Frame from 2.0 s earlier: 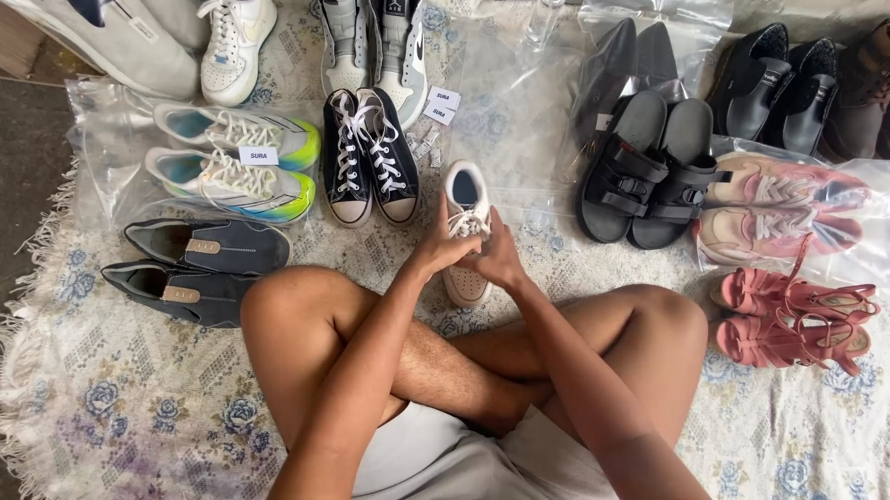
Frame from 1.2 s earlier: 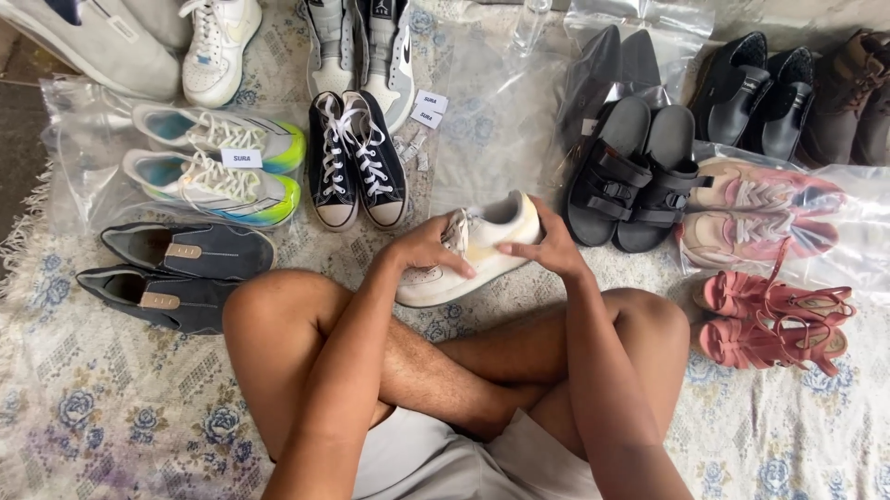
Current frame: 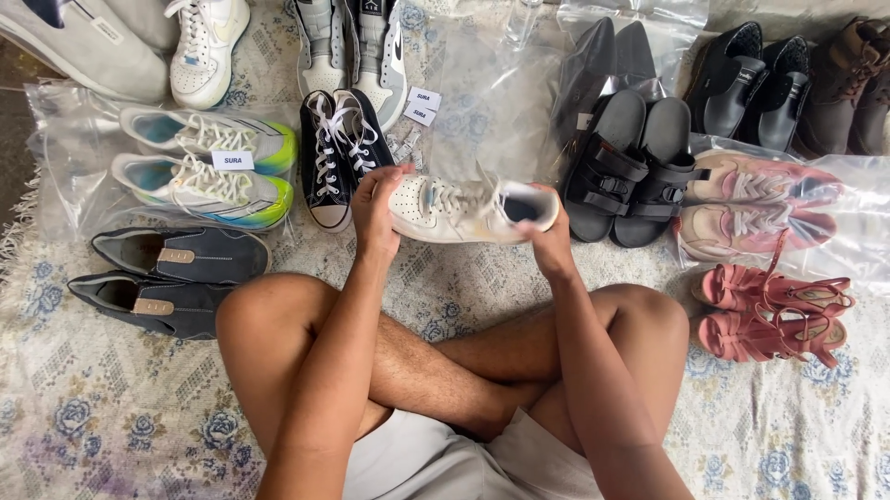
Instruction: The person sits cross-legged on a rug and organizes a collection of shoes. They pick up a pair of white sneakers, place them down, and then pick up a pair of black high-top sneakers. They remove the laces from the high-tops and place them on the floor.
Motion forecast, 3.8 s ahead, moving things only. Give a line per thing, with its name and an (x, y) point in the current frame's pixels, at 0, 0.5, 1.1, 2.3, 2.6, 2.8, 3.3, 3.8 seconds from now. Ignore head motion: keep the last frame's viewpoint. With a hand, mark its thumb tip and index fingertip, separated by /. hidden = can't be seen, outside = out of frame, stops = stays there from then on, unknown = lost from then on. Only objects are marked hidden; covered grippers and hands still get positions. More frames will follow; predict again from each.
white low-top sneaker: (470, 210) (478, 219) (435, 211) (503, 206) (470, 200) (463, 200) (472, 219) (461, 212)
left hand: (400, 171)/(396, 171) (419, 179)/(410, 195) (416, 180)/(397, 176) (473, 229)/(444, 176) (445, 207)/(416, 172) (437, 205)/(409, 177) (455, 243)/(437, 184) (449, 220)/(422, 147)
right hand: (503, 228)/(525, 186) (527, 213)/(560, 157) (468, 233)/(491, 191) (485, 248)/(517, 208) (532, 216)/(554, 169) (515, 211)/(527, 184) (504, 265)/(511, 206) (485, 260)/(510, 188)

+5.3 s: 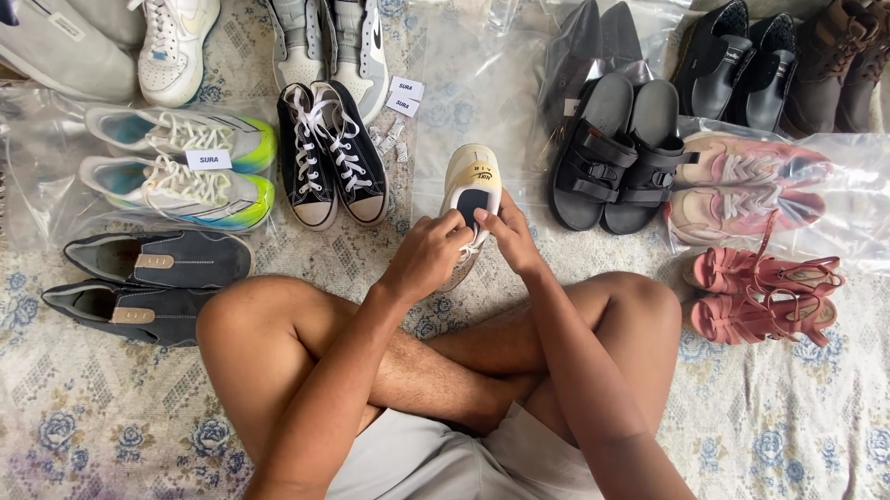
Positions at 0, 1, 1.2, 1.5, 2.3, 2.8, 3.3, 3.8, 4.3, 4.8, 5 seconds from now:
white low-top sneaker: (470, 206) (457, 215) (458, 220) (460, 220) (460, 208) (451, 227) (451, 223) (452, 232) (468, 238) (482, 230) (478, 233)
white low-top sneaker: (177, 44) (177, 44) (177, 44) (177, 44) (177, 44) (177, 44) (184, 27) outside (374, 110) (442, 184) (448, 191)
left hand: (459, 242)/(468, 237) (449, 245)/(444, 188) (447, 251)/(450, 197) (460, 251)/(448, 196) (463, 255)/(440, 199) (250, 87)/(210, 63) (221, 84)/(154, 66) (209, 56)/(147, 31) (375, 172)/(326, 111) (448, 233)/(408, 189) (448, 233)/(416, 194)
right hand: (482, 210)/(481, 187) (480, 205)/(515, 172) (472, 240)/(502, 172) (469, 218)/(494, 173) (447, 217)/(466, 188) (452, 216)/(476, 202) (446, 230)/(477, 211) (444, 228)/(475, 221) (454, 222)/(482, 216) (472, 211)/(500, 208) (468, 208)/(496, 207)

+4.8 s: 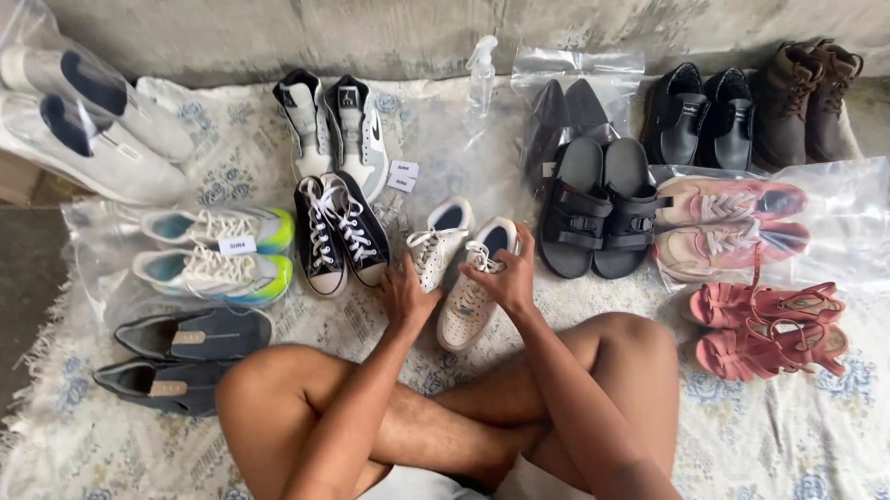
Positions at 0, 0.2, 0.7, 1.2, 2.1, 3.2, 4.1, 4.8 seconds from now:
white low-top sneaker: (476, 283) (472, 286) (477, 283) (474, 287) (496, 266) (488, 275) stops
white low-top sneaker: (438, 246) (444, 252) (446, 258) (434, 277) (438, 267) (446, 278) stops
left hand: (448, 289)/(409, 254) (448, 289)/(416, 257) (454, 294)/(416, 259) (460, 294)/(411, 270) (439, 259)/(430, 261) (471, 287)/(434, 260) (458, 283)/(449, 261) (470, 285)/(432, 251)
right hand: (464, 267)/(491, 262) (461, 265)/(487, 261) (466, 260)/(519, 229) (452, 278)/(500, 239) (511, 244)/(499, 247) (472, 275)/(511, 233) (481, 278)/(495, 254) (477, 274)/(513, 226)

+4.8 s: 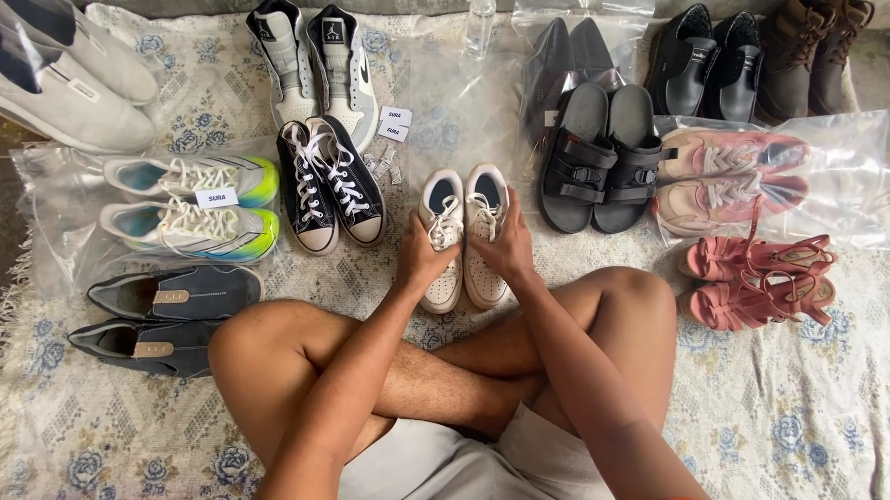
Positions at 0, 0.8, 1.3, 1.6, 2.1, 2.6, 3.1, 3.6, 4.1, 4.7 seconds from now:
white low-top sneaker: (441, 239) (423, 217) (433, 230) (438, 240) (436, 233) (433, 231) (447, 203) (448, 208) (449, 209) (453, 224)
small white silica gel packet: (389, 153) (389, 153) (389, 153) (389, 153) (389, 153) (389, 153) (390, 152) (391, 151) (391, 151) (430, 146)
left hand: (462, 247)/(422, 211) (448, 193)/(415, 203) (458, 234)/(418, 199) (460, 245)/(425, 205) (456, 245)/(418, 201) (457, 272)/(406, 226) (449, 268)/(409, 224) (445, 241)/(419, 224) (450, 247)/(419, 223) (472, 271)/(424, 224)
right hand: (469, 236)/(509, 186) (486, 221)/(500, 199) (461, 236)/(504, 185) (465, 245)/(504, 195) (463, 240)/(502, 189) (427, 202)/(422, 192) (402, 175)/(402, 164) (399, 164)/(396, 145) (403, 166)/(402, 165) (438, 158)/(435, 145)

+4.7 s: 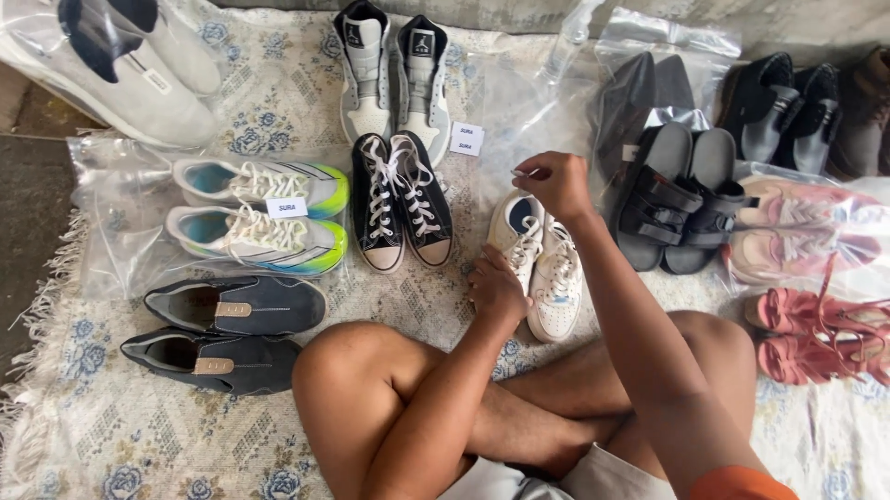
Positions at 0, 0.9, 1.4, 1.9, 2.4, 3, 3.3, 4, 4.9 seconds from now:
small white silica gel packet: (520, 174) (541, 198) (530, 210) hidden hidden hidden hidden hidden hidden
small white silica gel packet: hidden hidden hidden hidden (448, 179) (460, 186) (542, 176) (601, 211) hidden
left hand: (530, 300)/(484, 246) (527, 300)/(481, 247) (529, 299)/(483, 246) (529, 304)/(482, 251) (516, 307)/(484, 252) (530, 307)/(484, 248) (530, 299)/(482, 242) (535, 292)/(481, 239) (601, 327)/(503, 259)
right hand: (519, 184)/(519, 171) (538, 198)/(536, 189) (530, 210)/(529, 199) (479, 208)/(470, 198) (451, 209)/(446, 192) (457, 192)/(453, 183) (540, 181)/(539, 172) (597, 213)/(598, 204) (560, 196)/(570, 169)

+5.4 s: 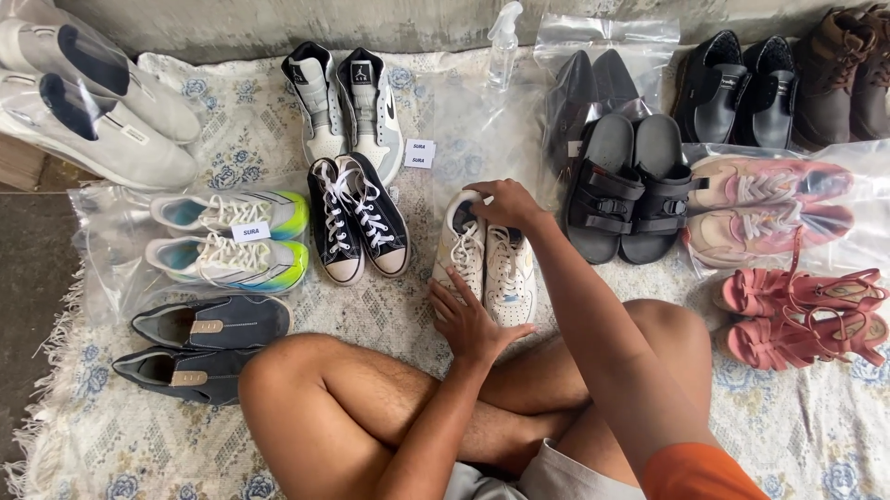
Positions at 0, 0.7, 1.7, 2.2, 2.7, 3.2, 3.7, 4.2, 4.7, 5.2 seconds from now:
white low-top sneaker: (510, 264) (526, 271) (515, 286) (483, 269) (474, 276) (479, 275) (487, 282) stops
white low-top sneaker: (462, 251) (496, 241) (492, 248) (483, 218) (477, 229) (468, 229) (481, 236) stops
clear spray bottle: (502, 47) (502, 47) (502, 47) (502, 47) (502, 47) (502, 47) (502, 47) (497, 63) (517, 79) (596, 263)
left hand: (536, 326)/(450, 271) (492, 336)/(479, 238) (445, 284)/(432, 274) (421, 219)/(414, 207) (419, 227)/(414, 213) (454, 261)/(424, 224) (466, 313)/(449, 226) (471, 330)/(447, 230) (471, 322)/(453, 235) (471, 307)/(452, 226)
right hand: (474, 209)/(467, 188) (544, 206)/(541, 186) (548, 208)/(541, 194) (562, 216)/(562, 198) (536, 231)/(547, 215) (537, 212)/(550, 197) (499, 88)/(535, 69) (489, 52)/(513, 41) (500, 70)/(509, 74) (579, 246)/(577, 243)

